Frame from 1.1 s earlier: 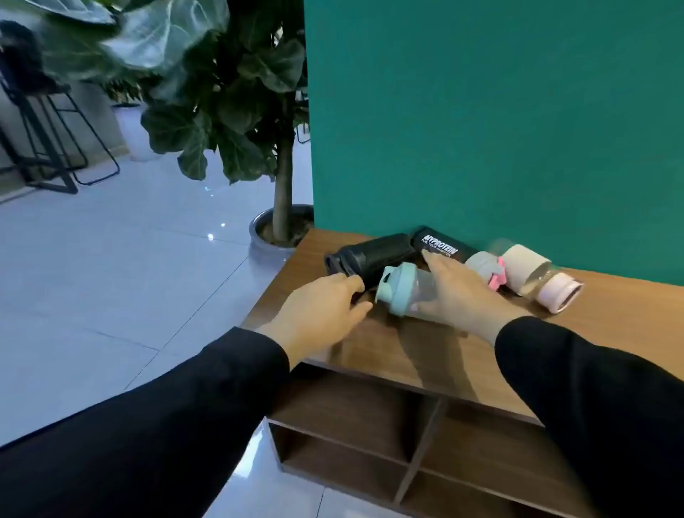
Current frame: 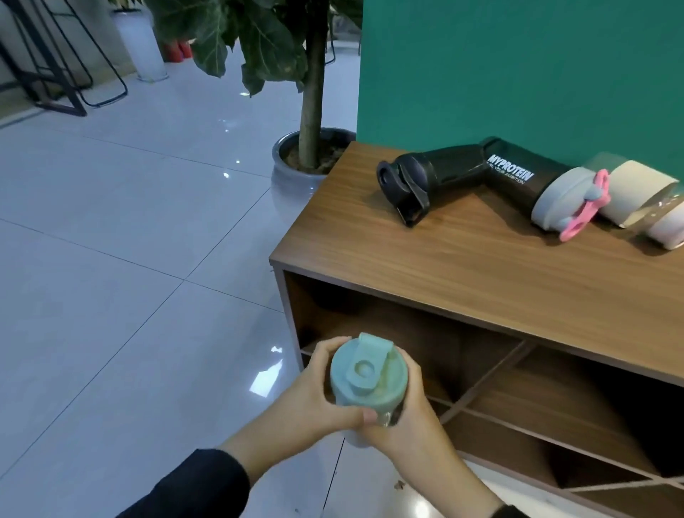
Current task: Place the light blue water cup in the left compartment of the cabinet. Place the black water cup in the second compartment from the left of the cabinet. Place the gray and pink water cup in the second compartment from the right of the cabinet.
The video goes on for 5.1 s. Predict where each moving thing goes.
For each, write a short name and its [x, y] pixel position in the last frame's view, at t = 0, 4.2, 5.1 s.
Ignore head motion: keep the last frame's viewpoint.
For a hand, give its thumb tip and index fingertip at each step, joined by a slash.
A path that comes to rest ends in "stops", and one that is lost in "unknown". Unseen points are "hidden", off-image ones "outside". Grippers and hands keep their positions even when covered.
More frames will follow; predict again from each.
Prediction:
clear shaker cup with light blue lid: [369, 385] [351, 323] [351, 323]
dark shaker cup with gray and pink lid: [543, 188] [543, 188] [522, 179]

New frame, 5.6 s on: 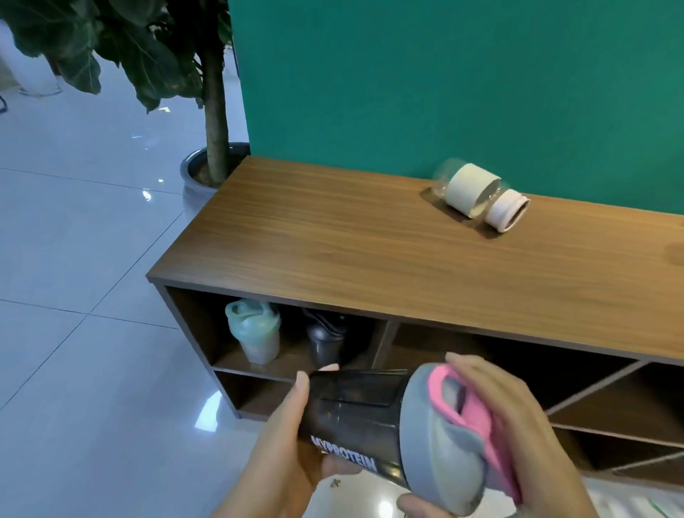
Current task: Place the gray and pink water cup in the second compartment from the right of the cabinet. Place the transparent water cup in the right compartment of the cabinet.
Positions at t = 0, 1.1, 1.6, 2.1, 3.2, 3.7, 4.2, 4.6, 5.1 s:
dark shaker cup with gray and pink lid: [406, 429] [425, 355] stops
transparent bottle with cream sleeve and pale pink lid: [479, 194] [479, 194] [479, 194] [481, 192] [523, 435] [516, 375] [505, 367] stops
left hand: [303, 369]/[348, 378] [345, 379]/[350, 387] [343, 372]/[350, 380] [347, 370]/[356, 378] [476, 401]/[471, 410] [458, 413]/[452, 414] [454, 407]/[455, 408] [459, 415]/[451, 399] [503, 389]/[483, 346]
right hand: outside/[425, 358] [404, 357]/[446, 333] [420, 376]/[431, 413] [481, 209]/[518, 197] [514, 445]/[576, 421] [499, 377]/[536, 351] [489, 363]/[523, 343] [503, 363]/[530, 348] [550, 367]/[519, 364]

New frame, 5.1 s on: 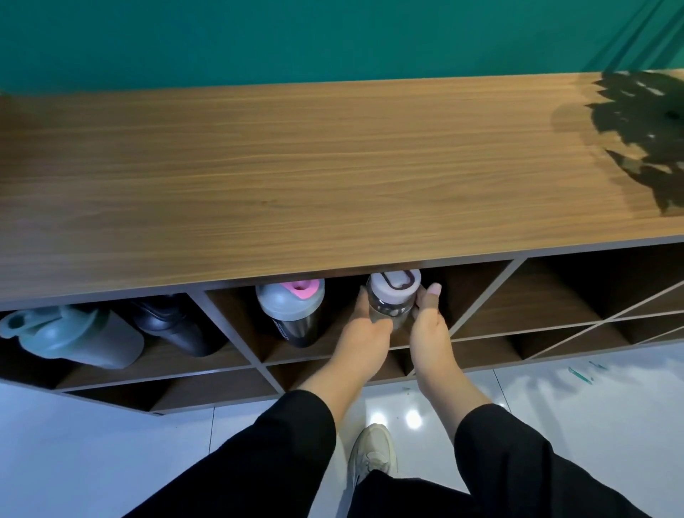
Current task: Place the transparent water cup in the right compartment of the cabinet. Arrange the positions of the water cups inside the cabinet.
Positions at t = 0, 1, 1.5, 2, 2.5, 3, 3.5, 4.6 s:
left hand: [388, 324]/[368, 280] [322, 369]/[329, 353] [297, 351]/[269, 305] [296, 342]/[277, 300] [272, 382]/[288, 375] [137, 357]/[143, 341] [134, 322]/[163, 314] [18, 351]/[50, 335]
right hand: [435, 286]/[414, 287] [390, 335]/[372, 359] [327, 309]/[322, 295] [321, 326]/[321, 296] [318, 359]/[313, 376] [187, 344]/[217, 308] [199, 353]/[226, 311] [96, 379]/[118, 331]

